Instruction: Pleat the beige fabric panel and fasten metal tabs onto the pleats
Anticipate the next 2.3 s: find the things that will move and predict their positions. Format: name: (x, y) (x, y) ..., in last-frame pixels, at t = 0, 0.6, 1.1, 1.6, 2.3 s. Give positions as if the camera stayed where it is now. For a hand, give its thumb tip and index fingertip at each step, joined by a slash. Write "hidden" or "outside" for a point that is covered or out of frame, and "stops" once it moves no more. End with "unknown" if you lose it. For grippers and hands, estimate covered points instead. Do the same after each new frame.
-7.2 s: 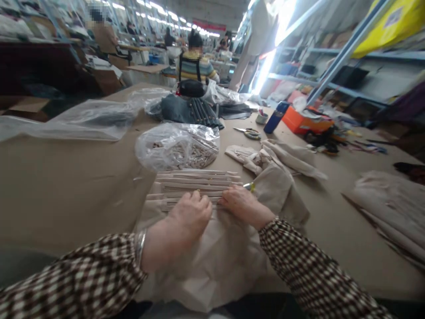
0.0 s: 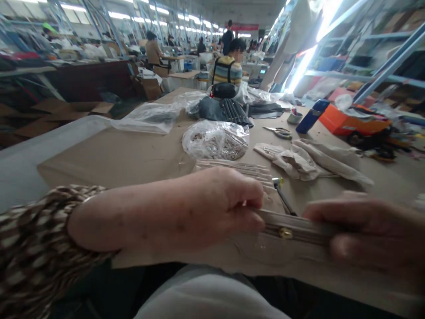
beige zippered fabric panel: (286, 253) (233, 219) (254, 205) (241, 226) (241, 226)
beige zippered fabric panel: (296, 162) (296, 162) (296, 162) (289, 167) (275, 180)
left hand: (254, 216)/(242, 223) (224, 193)/(216, 196) (223, 211)/(236, 211) (225, 209)/(240, 208) (279, 175)/(276, 173)
right hand: (310, 239)/(313, 239) (253, 199)/(256, 205) (254, 193)/(257, 197) unknown

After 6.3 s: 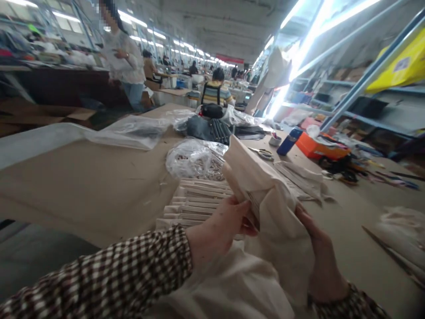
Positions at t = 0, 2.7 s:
beige zippered fabric panel: (269, 213) outside
left hand: (257, 197)/(260, 205) (212, 284)/(187, 313)
right hand: (292, 207)/(283, 199) (283, 301)/(276, 284)

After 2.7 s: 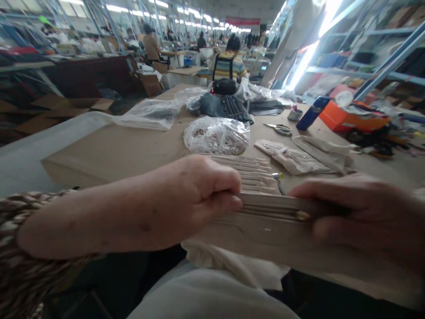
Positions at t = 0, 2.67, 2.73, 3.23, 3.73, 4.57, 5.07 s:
beige zippered fabric panel: (292, 159) (261, 239) (256, 244) (232, 227) (240, 217) (235, 212) hidden
beige zippered fabric panel: hidden (293, 160) (293, 160) (293, 160) (293, 160) (308, 133) (241, 229)
left hand: (238, 204)/(221, 218) (253, 222)/(248, 230) (243, 223)/(233, 235) (214, 197)/(205, 199) (232, 217)/(242, 215) (247, 175)/(256, 172) (226, 217)/(225, 225)
right hand: (296, 221)/(290, 214) (260, 233)/(271, 229) (260, 237)/(268, 232) (257, 201)/(258, 206) (264, 180)/(267, 185) (334, 139)/(329, 139) (285, 220)/(285, 226)

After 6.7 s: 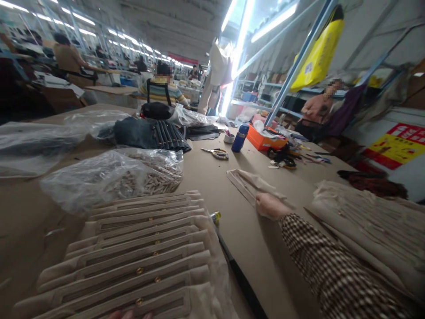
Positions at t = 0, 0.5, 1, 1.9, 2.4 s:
beige zippered fabric panel: (256, 188) (260, 217) (266, 220) (246, 214) hidden
right hand: (255, 203)/(257, 207) (254, 209)/(245, 210) (265, 203)/(258, 205) (283, 188)/(278, 190) unknown

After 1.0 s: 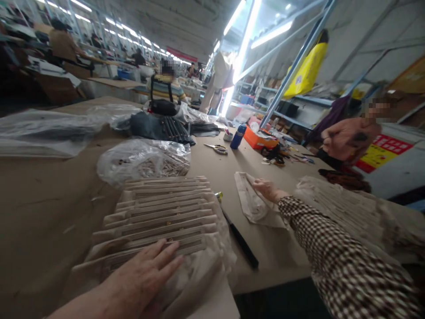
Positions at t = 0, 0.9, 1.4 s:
beige zippered fabric panel: (258, 198) (244, 185) hidden
left hand: (153, 294)/(182, 263) (183, 233)/(198, 226) outside
right hand: (257, 189)/(251, 191) (270, 172)/(267, 174) unknown

